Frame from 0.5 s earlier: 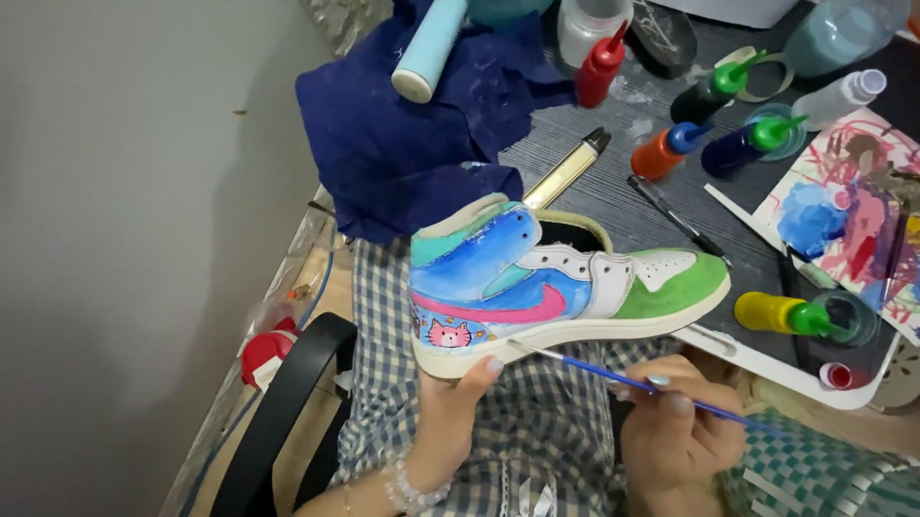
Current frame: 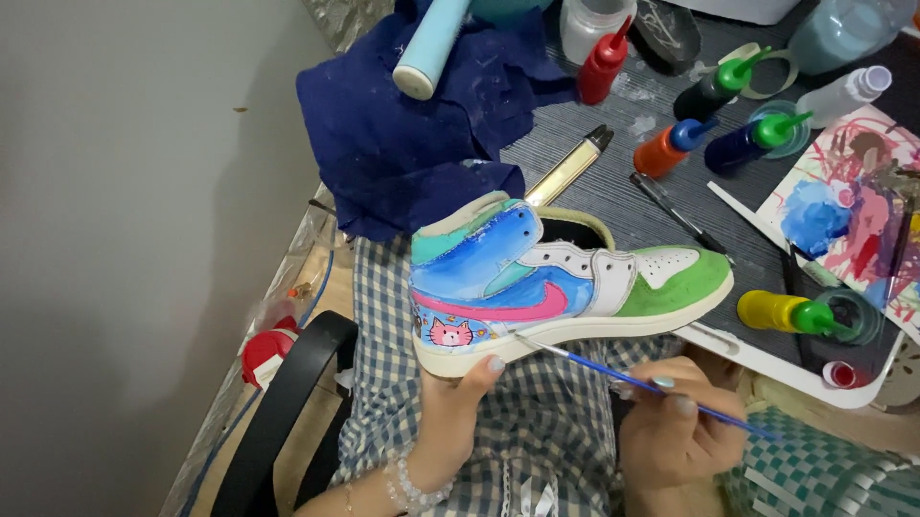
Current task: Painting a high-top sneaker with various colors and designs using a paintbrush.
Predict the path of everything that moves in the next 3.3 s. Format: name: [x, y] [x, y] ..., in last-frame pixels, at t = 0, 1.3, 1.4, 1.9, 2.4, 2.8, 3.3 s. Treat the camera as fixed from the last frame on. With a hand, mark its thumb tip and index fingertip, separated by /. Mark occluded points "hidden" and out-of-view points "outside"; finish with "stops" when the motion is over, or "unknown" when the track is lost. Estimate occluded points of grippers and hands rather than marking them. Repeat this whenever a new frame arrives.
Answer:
blue paintbrush: [645, 385] [645, 385] [648, 386] [668, 399] [680, 411] [669, 418] [632, 410]
right hand: [684, 397]/[668, 384] [668, 389]/[659, 376] [672, 391]/[663, 379] [684, 402]/[667, 381] [693, 417]/[670, 395] [683, 416]/[643, 394] [655, 422]/[644, 405]

